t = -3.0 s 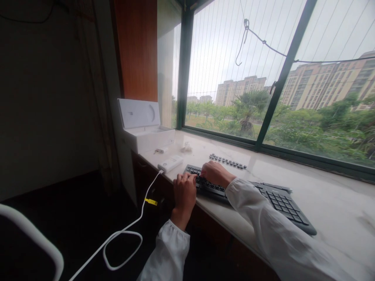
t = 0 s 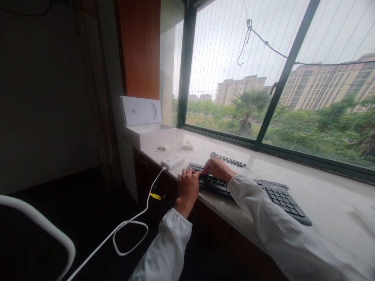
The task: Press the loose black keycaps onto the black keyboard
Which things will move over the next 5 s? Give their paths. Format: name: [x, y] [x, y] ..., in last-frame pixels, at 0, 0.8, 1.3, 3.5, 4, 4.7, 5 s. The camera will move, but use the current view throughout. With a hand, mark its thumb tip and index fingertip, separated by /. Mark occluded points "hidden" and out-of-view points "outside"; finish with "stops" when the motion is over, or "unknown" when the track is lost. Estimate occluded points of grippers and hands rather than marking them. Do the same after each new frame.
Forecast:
black keycap: hidden hidden hidden [203, 156] [198, 170] stops
left hand: [198, 175]/[202, 174] [198, 175]/[201, 176] [194, 175]/[197, 168] [181, 166]/[184, 173] stops
right hand: [204, 173]/[204, 172] [206, 172]/[204, 174] [208, 170]/[206, 172] [202, 156]/[203, 156] [198, 169]/[200, 169] [198, 171]/[201, 170] [196, 172]/[202, 172]

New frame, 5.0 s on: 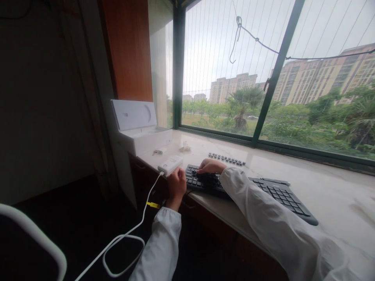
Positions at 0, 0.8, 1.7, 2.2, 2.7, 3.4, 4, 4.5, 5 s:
black keycap: hidden hidden hidden [244, 164] [245, 163] [234, 153] [227, 152] [229, 148] [244, 179]
right hand: [195, 175]/[201, 175] [196, 175]/[201, 174] [211, 156]/[214, 158] [253, 159]/[254, 161] [247, 167]/[244, 162] [234, 156]/[233, 154] [228, 154]/[226, 152] [228, 149]/[226, 148] [245, 180]/[242, 178]

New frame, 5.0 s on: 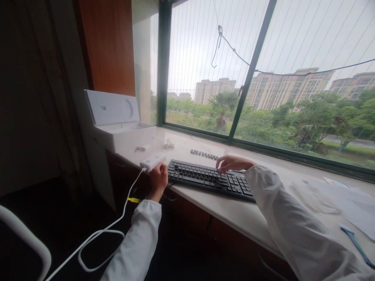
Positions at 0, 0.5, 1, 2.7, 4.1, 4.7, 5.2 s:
black keycap: [218, 170] [216, 177] [216, 178] [216, 179] hidden hidden hidden
left hand: [164, 166]/[166, 173] [164, 166]/[167, 172] [166, 166]/[168, 171] [220, 184]/[216, 185] [210, 178]/[211, 181] [208, 177]/[209, 183] [206, 176]/[208, 184]
right hand: [219, 171]/[217, 170] [217, 179]/[216, 178] [216, 179]/[216, 177] [217, 180]/[221, 176] [232, 159]/[234, 158] [221, 158]/[223, 157] [217, 156]/[221, 157]

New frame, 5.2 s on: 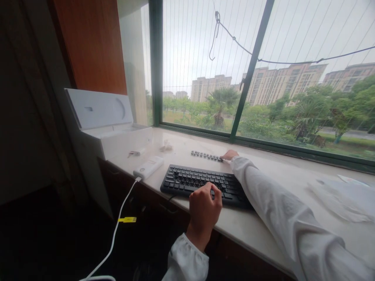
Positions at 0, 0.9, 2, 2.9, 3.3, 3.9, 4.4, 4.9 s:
black keycap: [221, 158] [222, 172] [219, 182] [216, 184] [216, 183] [216, 184] stops
left hand: [212, 187]/[215, 195] [214, 186]/[215, 191] [216, 188]/[216, 184] [216, 188]/[216, 185] [215, 188]/[216, 185] [215, 188]/[216, 185] [223, 192]/[221, 189] [225, 191]/[220, 196]
right hand: [220, 158]/[225, 157] [222, 172]/[220, 172] [220, 183]/[222, 185] [217, 185]/[219, 183] stops

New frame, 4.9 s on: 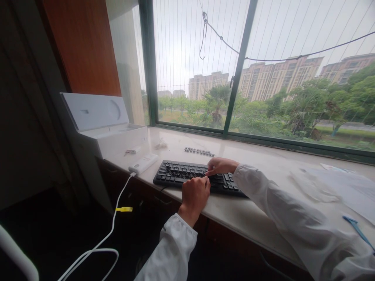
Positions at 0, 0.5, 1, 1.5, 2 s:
left hand: [209, 179]/[207, 185] [210, 179]/[207, 186] [209, 179]/[208, 183] [210, 179]/[207, 184] [204, 176]/[203, 177]
right hand: [204, 176]/[210, 174] [205, 176]/[209, 174] [205, 175]/[210, 174] [205, 176]/[209, 174] [209, 167]/[214, 166]

